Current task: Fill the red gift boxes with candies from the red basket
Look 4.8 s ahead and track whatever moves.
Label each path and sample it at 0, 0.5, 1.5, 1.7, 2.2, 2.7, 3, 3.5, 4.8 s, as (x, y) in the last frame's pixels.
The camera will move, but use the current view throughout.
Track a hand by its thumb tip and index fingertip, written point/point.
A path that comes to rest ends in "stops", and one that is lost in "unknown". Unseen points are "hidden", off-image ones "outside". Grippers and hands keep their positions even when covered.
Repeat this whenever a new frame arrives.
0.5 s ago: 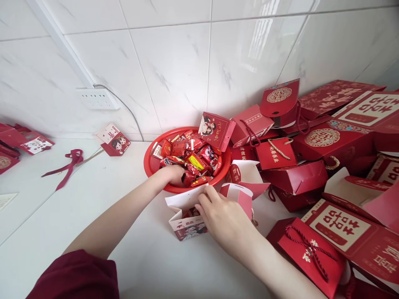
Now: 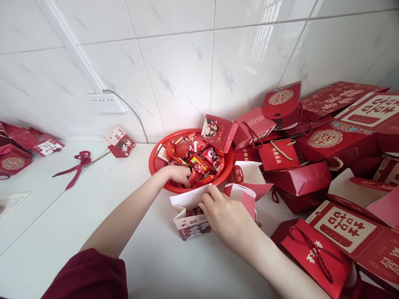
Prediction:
open red and white gift box with cartoon print: (192, 215) (192, 215) (199, 229) (197, 228) (198, 231) (196, 232) (198, 233) (195, 231) (193, 217)
red and white wrapped candy: hidden (193, 174) (187, 161) (189, 166) hidden hidden hidden hidden hidden
left hand: (189, 189)/(184, 185) (193, 173)/(197, 173) (188, 155)/(189, 153) (187, 158)/(190, 154) (182, 160)/(176, 160) (185, 166)/(182, 164) (183, 167)/(181, 165) unknown
right hand: (204, 202)/(206, 205) (204, 203)/(206, 205) (215, 235)/(214, 218) (213, 232)/(213, 218) (221, 230)/(213, 220) (217, 234)/(210, 218) (219, 234)/(211, 220) (217, 228)/(209, 221) (206, 221)/(207, 204)

